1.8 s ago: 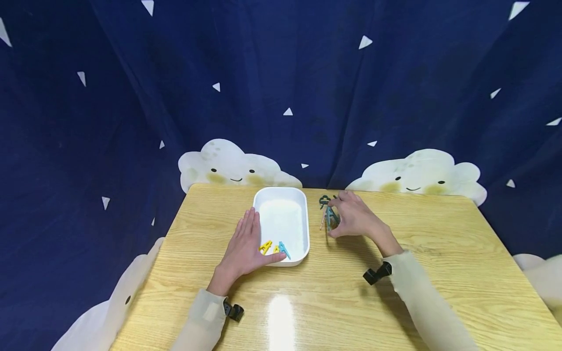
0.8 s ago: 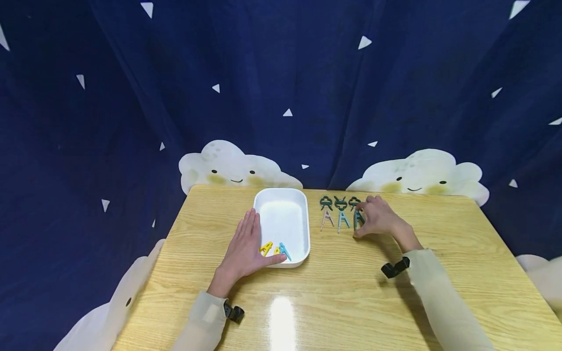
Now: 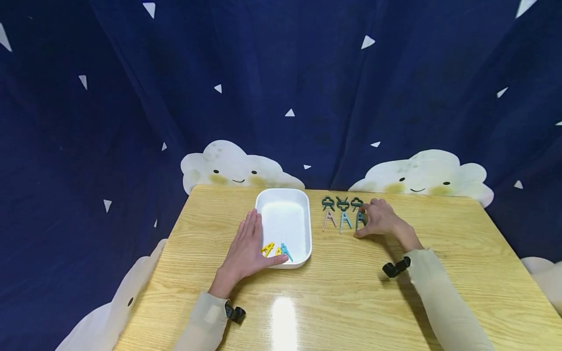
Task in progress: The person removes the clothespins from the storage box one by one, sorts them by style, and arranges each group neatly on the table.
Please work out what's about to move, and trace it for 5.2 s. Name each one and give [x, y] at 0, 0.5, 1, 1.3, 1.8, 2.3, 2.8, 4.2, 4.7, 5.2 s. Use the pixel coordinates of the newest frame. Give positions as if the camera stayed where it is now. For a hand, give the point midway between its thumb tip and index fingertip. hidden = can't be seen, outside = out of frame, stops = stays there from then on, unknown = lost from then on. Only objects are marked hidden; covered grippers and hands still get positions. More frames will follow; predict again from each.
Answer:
small bright blue clothespin: [286, 252] [286, 252] [286, 252] [286, 252] [286, 252] [285, 249] [285, 248] [283, 245] [289, 238] [305, 234]
right hand: [359, 224] [351, 219] [324, 223] [306, 231] [284, 249] [283, 252] [285, 251] [283, 247] [289, 241] [306, 236]

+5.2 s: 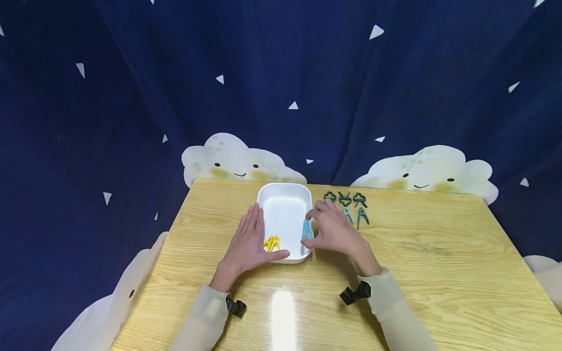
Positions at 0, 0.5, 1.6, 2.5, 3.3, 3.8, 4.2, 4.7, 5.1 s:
small bright blue clothespin: [307, 230] [329, 230] [333, 237] hidden [332, 237] stops
yellow clothespin: [276, 243] [276, 243] [276, 243] [276, 243] [276, 243] [276, 242] [274, 242] [282, 233] hidden
right hand: [307, 232] [330, 232] [335, 234] [296, 240] [275, 245] [273, 245] [274, 246] [283, 234] [279, 244]

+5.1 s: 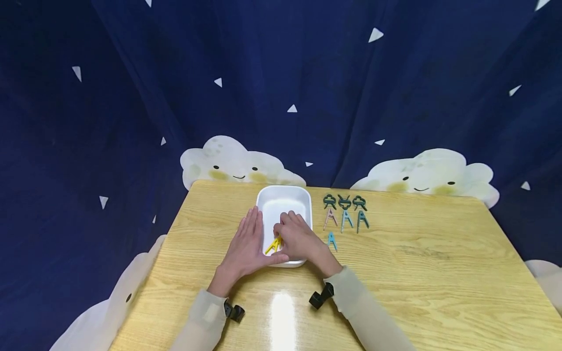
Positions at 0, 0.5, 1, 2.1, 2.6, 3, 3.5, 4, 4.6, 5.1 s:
yellow clothespin: [273, 246] [275, 245] [274, 244] [274, 244] [274, 245] [275, 243] [280, 238] [288, 235] [304, 232] [326, 231]
right hand: [278, 247] [280, 247] [279, 246] [278, 248] [278, 245] [277, 246] [279, 242] [289, 237] [305, 234] [325, 232]

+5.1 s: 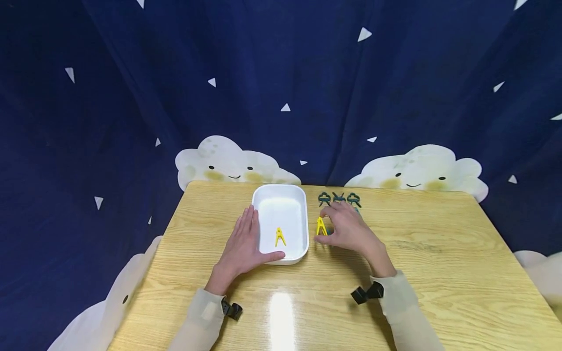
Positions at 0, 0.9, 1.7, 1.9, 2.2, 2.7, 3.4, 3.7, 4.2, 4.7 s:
yellow clothespin: [321, 227] [341, 231] [345, 235] stops
right hand: [321, 228] [341, 235] [344, 238] [344, 238] [342, 234] [324, 228] [293, 230] [282, 234] [278, 237] [282, 244]

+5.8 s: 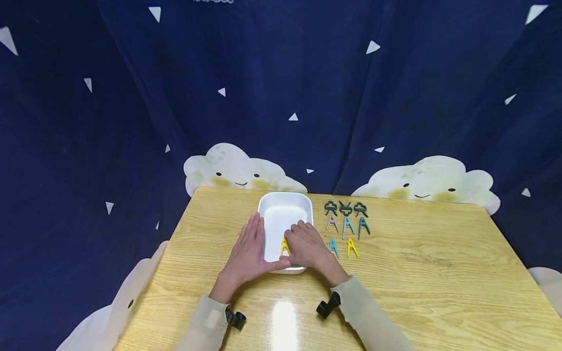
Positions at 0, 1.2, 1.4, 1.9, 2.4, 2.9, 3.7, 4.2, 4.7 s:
yellow clothespin: [284, 247] [285, 246] [285, 246] [284, 246] [284, 244] [291, 241] [325, 239] [341, 240] [360, 239]
right hand: [287, 251] [287, 252] [287, 252] [287, 252] [286, 246] [292, 241] [325, 239] [341, 240] [360, 239]

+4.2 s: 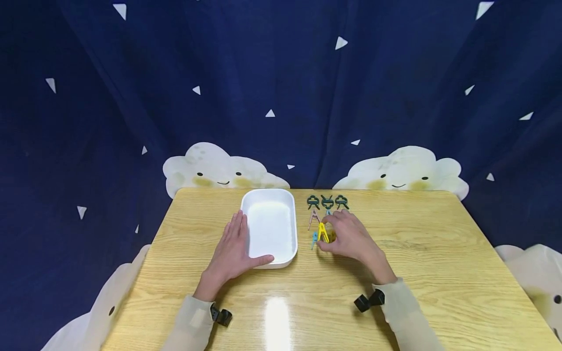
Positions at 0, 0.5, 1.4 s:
yellow clothespin: [322, 232] [341, 230] [351, 236]
right hand: [323, 232] [341, 230] [350, 238]

